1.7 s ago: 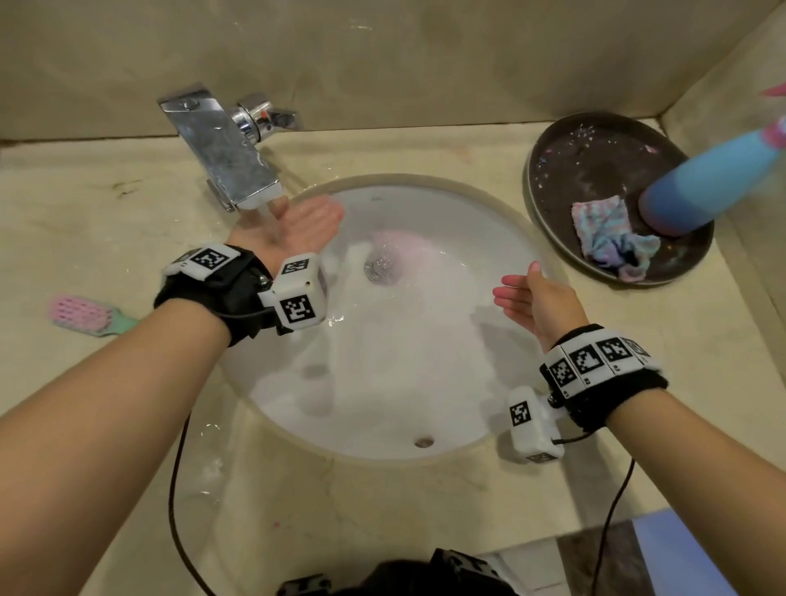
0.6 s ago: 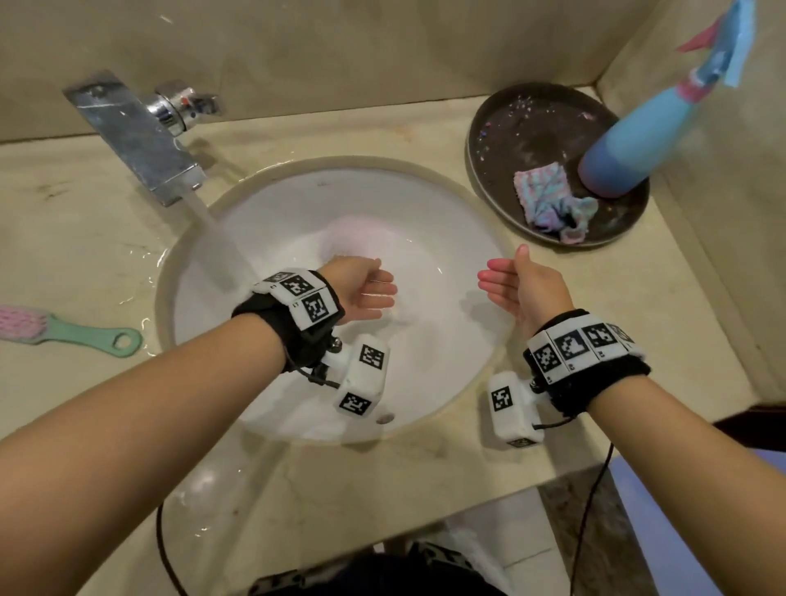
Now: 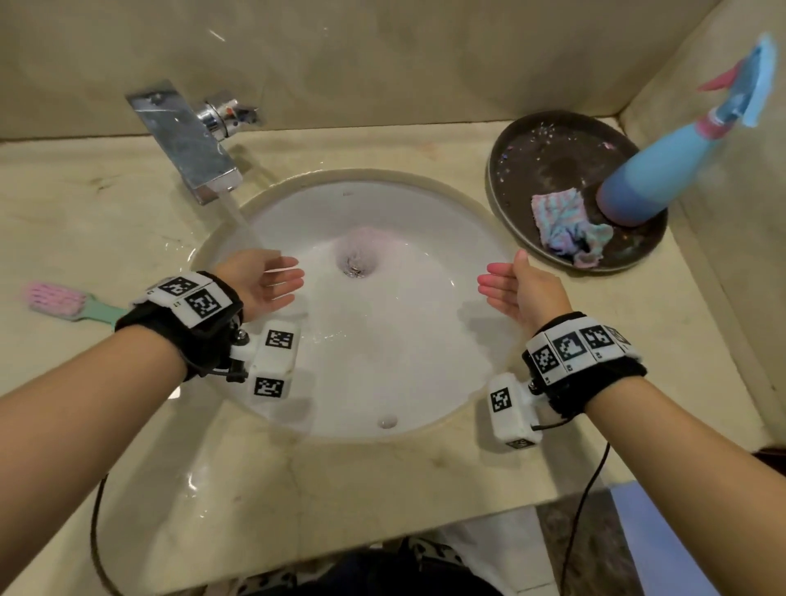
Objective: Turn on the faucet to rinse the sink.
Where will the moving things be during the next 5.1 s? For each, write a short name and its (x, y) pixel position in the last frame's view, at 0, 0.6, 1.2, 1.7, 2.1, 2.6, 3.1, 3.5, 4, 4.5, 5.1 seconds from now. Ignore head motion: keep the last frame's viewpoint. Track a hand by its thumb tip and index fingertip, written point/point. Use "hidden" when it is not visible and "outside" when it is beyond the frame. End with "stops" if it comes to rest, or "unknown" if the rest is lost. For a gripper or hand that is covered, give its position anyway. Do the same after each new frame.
left hand: (281, 256)/(297, 264) (192, 278)/(214, 270) (196, 263)/(226, 257) (235, 230)/(251, 232) (252, 221)/(258, 219) (425, 285)/(442, 306) (297, 255)/(324, 263) (241, 231)/(249, 213) (350, 307)/(362, 326) (321, 299)/(330, 322) (262, 234)/(261, 229)
right hand: (517, 250)/(484, 269) (488, 229)/(459, 255) (476, 224)/(450, 251) (477, 228)/(451, 254) (502, 229)/(472, 253) (542, 248)/(510, 268) (537, 251)/(505, 271) (512, 254)/(481, 276) (509, 272)/(476, 293) (508, 295)/(474, 314) (512, 295)/(478, 313)

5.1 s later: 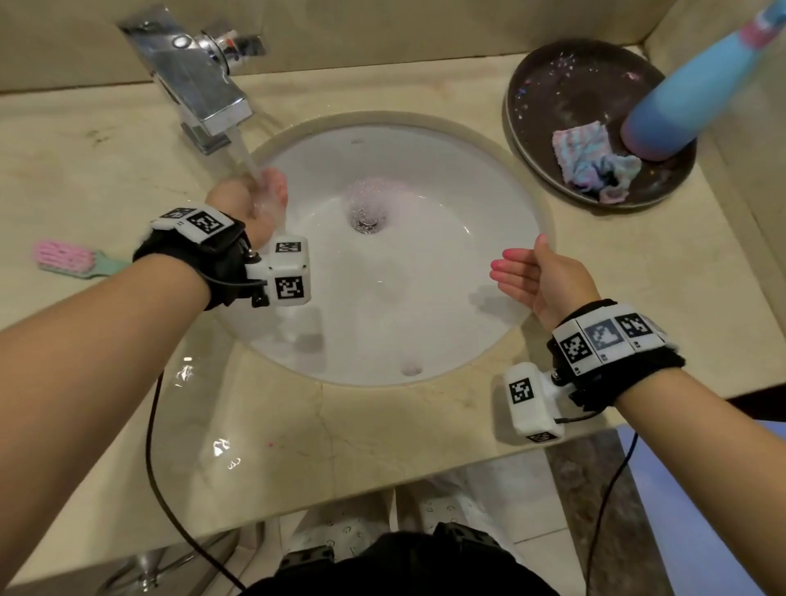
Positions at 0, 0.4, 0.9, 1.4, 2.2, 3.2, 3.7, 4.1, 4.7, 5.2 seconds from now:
left hand: (272, 183)/(272, 175) (424, 327)/(423, 353) (280, 198)/(302, 208) (251, 147)/(264, 145) (385, 247)/(391, 263) (238, 132)/(285, 145) (254, 141)/(297, 146) (257, 126)/(299, 140) (252, 164)/(252, 155) (241, 156)/(263, 152)
right hand: (537, 235)/(502, 255) (545, 241)/(507, 261) (544, 239)/(505, 260) (545, 234)/(506, 254) (546, 229)/(509, 250) (495, 191)/(465, 217) (485, 179)/(456, 206) (486, 179)/(458, 204) (489, 179)/(460, 204) (491, 175)/(464, 199)

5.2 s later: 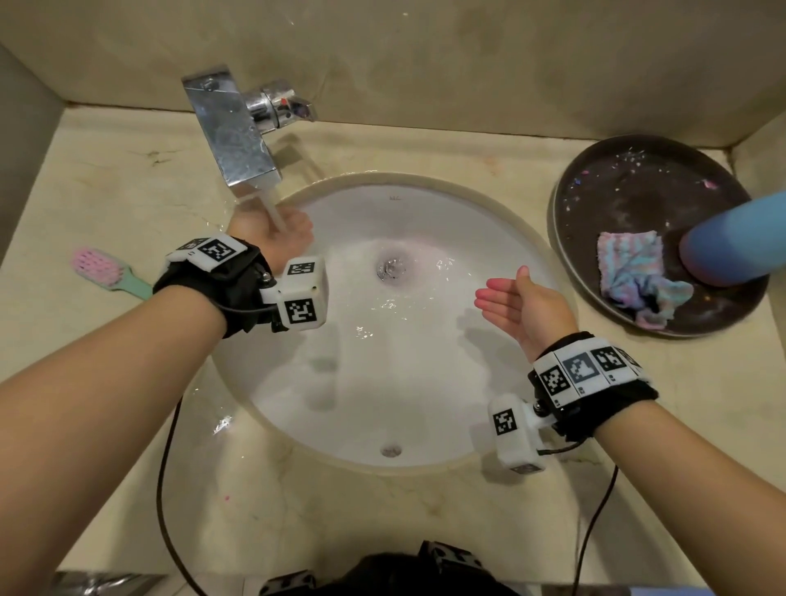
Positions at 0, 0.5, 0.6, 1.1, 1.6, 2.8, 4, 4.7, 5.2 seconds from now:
left hand: (275, 201)/(293, 204) (285, 200)/(324, 202) (300, 189)/(343, 201) (275, 188)/(329, 197) (277, 191)/(323, 200) (348, 172)/(373, 183) (213, 248)/(229, 249) (240, 233)/(270, 231) (291, 212)/(293, 209)
right hand: (520, 267)/(486, 285) (515, 263)/(482, 281) (514, 262)/(482, 282) (517, 262)/(483, 281) (514, 262)/(480, 281) (536, 266)/(501, 284) (465, 240)/(433, 267) (455, 236)/(428, 263) (516, 289)/(479, 308)

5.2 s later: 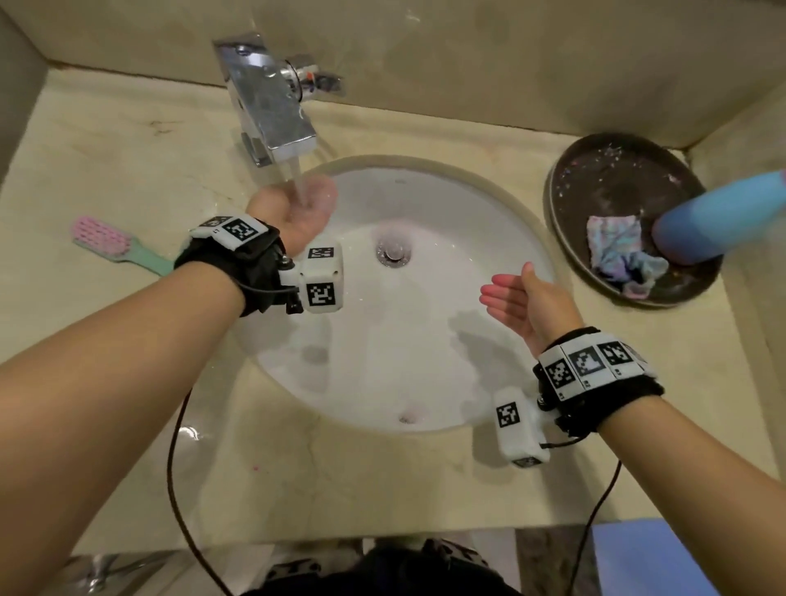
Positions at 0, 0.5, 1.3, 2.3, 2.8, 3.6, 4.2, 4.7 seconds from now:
left hand: (309, 187)/(315, 182) (415, 359)/(415, 390) (281, 214)/(307, 229) (293, 193)/(311, 217) (292, 185)/(303, 217) (268, 176)/(294, 197) (277, 177)/(299, 197) (289, 189)/(307, 212)
right hand: (524, 263)/(490, 282) (542, 309)/(507, 323) (535, 288)/(499, 303) (514, 243)/(483, 263) (508, 228)/(478, 249) (360, 105)/(338, 89) (352, 93)/(332, 87) (400, 101)/(375, 105)

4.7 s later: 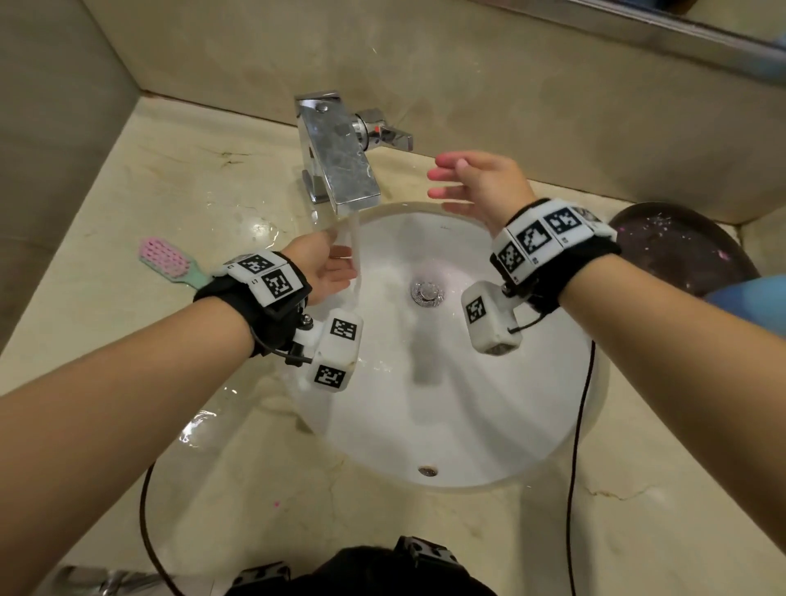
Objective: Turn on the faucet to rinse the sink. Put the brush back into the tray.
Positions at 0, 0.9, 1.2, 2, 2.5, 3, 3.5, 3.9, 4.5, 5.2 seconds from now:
green brush with pink bristles: (196, 278) (196, 278) (196, 278) (196, 278) (196, 278) (196, 278) (196, 278) (196, 278) (175, 288) (231, 301)
left hand: (340, 229)/(355, 252) (357, 204)/(370, 215) (363, 210)/(394, 226) (336, 230)/(351, 246) (317, 228)/(334, 241) (283, 222)/(298, 230) (256, 225)/(272, 233) (162, 242)/(179, 248) (11, 330)/(32, 326) (97, 301)/(116, 301)
right hand: (460, 163)/(435, 163) (512, 261)/(492, 258) (518, 265)/(496, 261) (522, 260)/(500, 257) (493, 205)/(472, 198) (436, 154)/(415, 131) (422, 164)/(399, 140) (378, 228)/(374, 234) (228, 306)/(247, 294) (284, 324)/(302, 325)

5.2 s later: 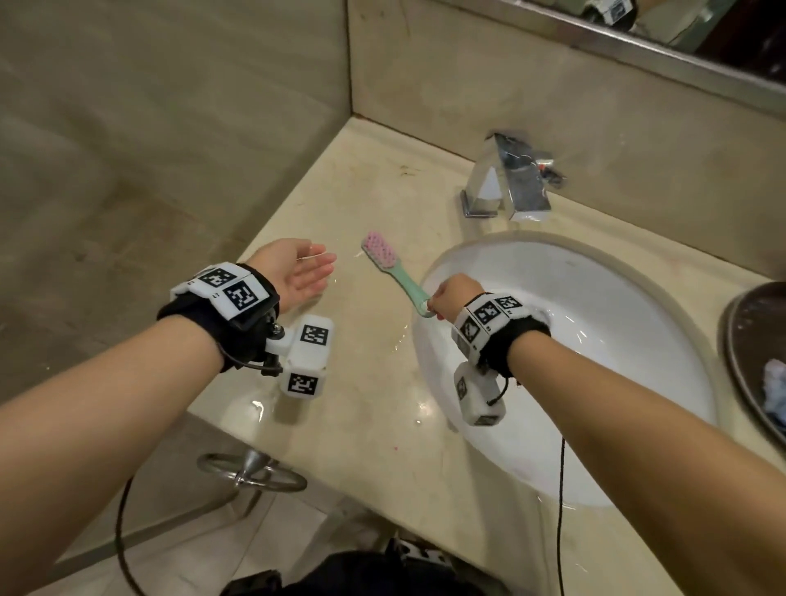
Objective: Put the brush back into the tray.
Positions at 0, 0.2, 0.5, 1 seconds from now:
green brush with pink bristles: (398, 273) (452, 282) (628, 317) outside
left hand: (312, 247)/(326, 249) (366, 249)/(379, 254) (505, 258)/(518, 264) (659, 297)/(673, 308)
right hand: (424, 306)/(434, 312) (475, 310)/(471, 315) (613, 352)/(615, 360) outside

